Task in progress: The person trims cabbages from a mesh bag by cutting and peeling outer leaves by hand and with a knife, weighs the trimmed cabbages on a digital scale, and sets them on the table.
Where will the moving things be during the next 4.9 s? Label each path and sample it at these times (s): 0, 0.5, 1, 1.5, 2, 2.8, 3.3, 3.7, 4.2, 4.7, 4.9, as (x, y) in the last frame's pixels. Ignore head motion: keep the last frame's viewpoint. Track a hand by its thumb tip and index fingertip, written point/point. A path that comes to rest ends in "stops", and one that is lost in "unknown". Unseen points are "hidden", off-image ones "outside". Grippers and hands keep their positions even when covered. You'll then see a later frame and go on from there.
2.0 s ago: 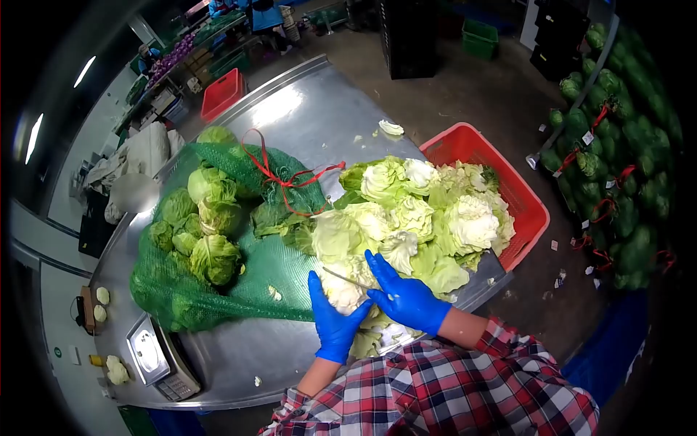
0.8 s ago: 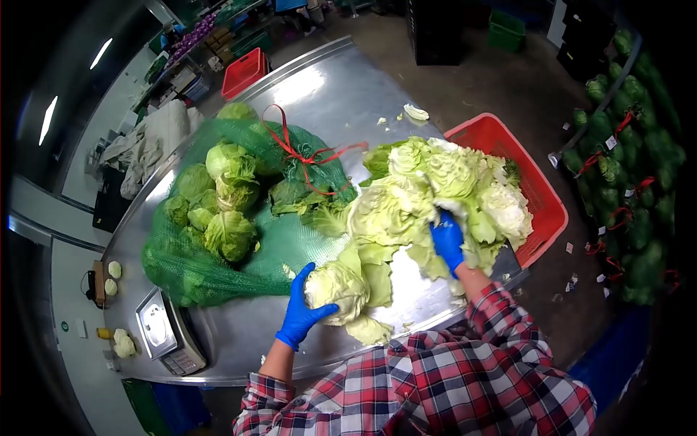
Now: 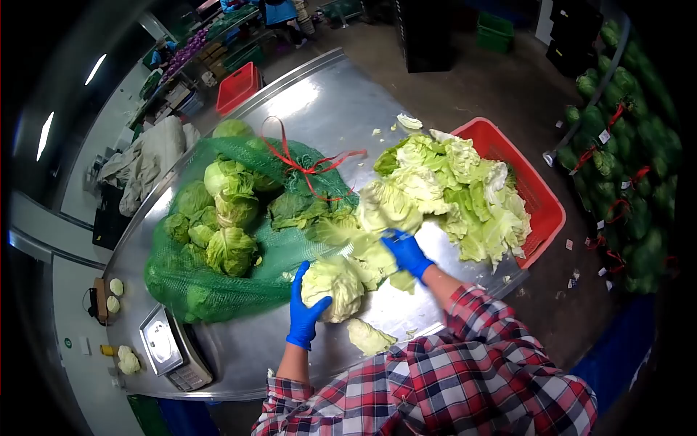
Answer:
pale trimmed cabbage: (332, 289) (371, 280) (373, 305) (384, 268) (382, 256) (407, 268) (416, 254) (414, 262) (401, 272) (401, 261) (392, 264)
trimming knife: (361, 260) (374, 260) (391, 259) (412, 239) (392, 251) (436, 262) (440, 261) (439, 245) (420, 250) (414, 240) (404, 246)
left hand: (331, 299)/(307, 265) (335, 284)/(351, 264) (345, 306)/(361, 253) (372, 282)/(353, 262) (396, 282)/(354, 235) (411, 296)/(399, 249) (420, 250)/(403, 221) (416, 263)/(400, 232) (406, 293)/(376, 246) (415, 279)/(374, 236) (413, 279)/(366, 236)
right hand: (388, 246)/(385, 233) (405, 285)/(408, 234) (399, 288)/(387, 254) (410, 268)/(406, 241) (403, 264)/(404, 234) (436, 270)/(437, 257) (444, 275)/(445, 264) (443, 264)/(441, 259) (425, 258)/(418, 248) (427, 266)/(424, 244) (422, 263)/(419, 237)

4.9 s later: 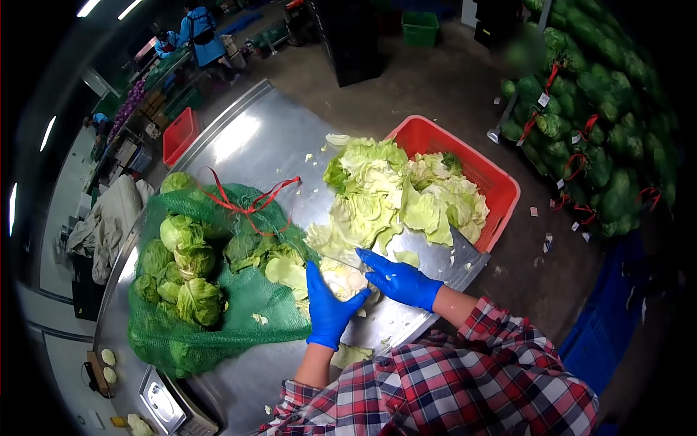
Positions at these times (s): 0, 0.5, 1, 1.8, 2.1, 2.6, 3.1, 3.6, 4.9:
pale trimmed cabbage: (343, 282) (341, 291) (335, 289) (335, 293) (331, 305) (320, 305) (295, 308) (303, 294) (227, 405)
trimming knife: (348, 264) (367, 229) (358, 231) (344, 234) (360, 236) (385, 222) (334, 271) hidden (222, 350)
large pile of cabbage leaves: (399, 192) (399, 192) (399, 192) (399, 192) (399, 192) (416, 187) (411, 180) stops
left hand: (367, 292)/(312, 262) (345, 316)/(309, 280) (347, 303)/(298, 283) (349, 311)/(302, 287) (345, 330)/(300, 297) (315, 314)/(289, 289) (272, 308)/(282, 289) (303, 310)/(319, 290) (215, 416)/(211, 396)
right hand: (369, 275)/(363, 251) (371, 249)/(371, 235) (364, 270)/(365, 236) (352, 252)/(353, 238) (351, 263)/(360, 246) (379, 234)/(390, 214) (323, 277)/(323, 284) (330, 297)/(321, 257) (229, 379)/(228, 365)

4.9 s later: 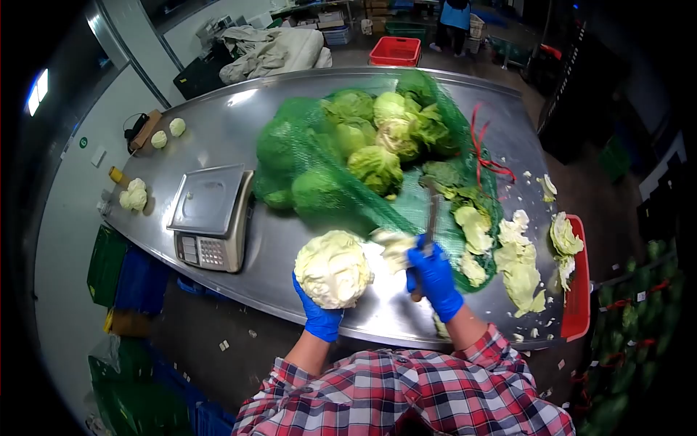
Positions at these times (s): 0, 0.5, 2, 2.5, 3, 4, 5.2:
pale trimmed cabbage: (332, 269) (248, 246) (224, 200) (211, 201) (147, 232) hidden (168, 207)
trimming knife: (430, 227) (313, 196) (316, 256) (329, 260) (311, 268) (472, 308) (549, 258)
green leafy cabbage: (375, 170) (375, 170) (375, 170) (375, 170) (375, 170) hidden (411, 177)
left hand: (304, 267)/(322, 248) (215, 233)/(226, 220) (220, 217)/(189, 190) (179, 208)/(177, 199) (133, 233)/(138, 222) (512, 274)/(541, 251) (424, 188)/(410, 171)
right hand: (405, 254)/(406, 241) (298, 221)/(303, 223) (311, 276)/(311, 280) (323, 288)/(331, 294) (304, 291)/(311, 292) (470, 324)/(466, 327) (539, 269)/(537, 272)

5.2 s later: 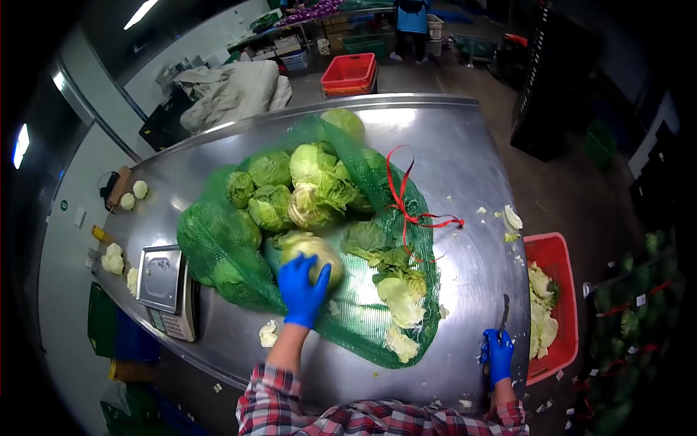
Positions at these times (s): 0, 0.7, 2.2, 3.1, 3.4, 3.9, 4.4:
trimming knife: (504, 318) (444, 356) hidden (472, 346) (471, 336) (471, 345) (452, 347)
green leafy cabbage: (310, 262) (409, 384) (454, 368) (449, 360) (448, 362) (446, 366) (425, 386)
left hand: (327, 272)/(310, 255) (399, 413)/(387, 361) (449, 382)/(434, 343) (453, 342)/(434, 312) (431, 362)/(420, 331) (444, 360)/(431, 326) (419, 391)/(391, 354)
right hand: (490, 333)/(488, 336) (436, 373)/(434, 368) (456, 365)/(458, 353) (474, 358)/(470, 339) (472, 352)/(464, 337) (462, 352)/(462, 354) (447, 369)/(444, 353)

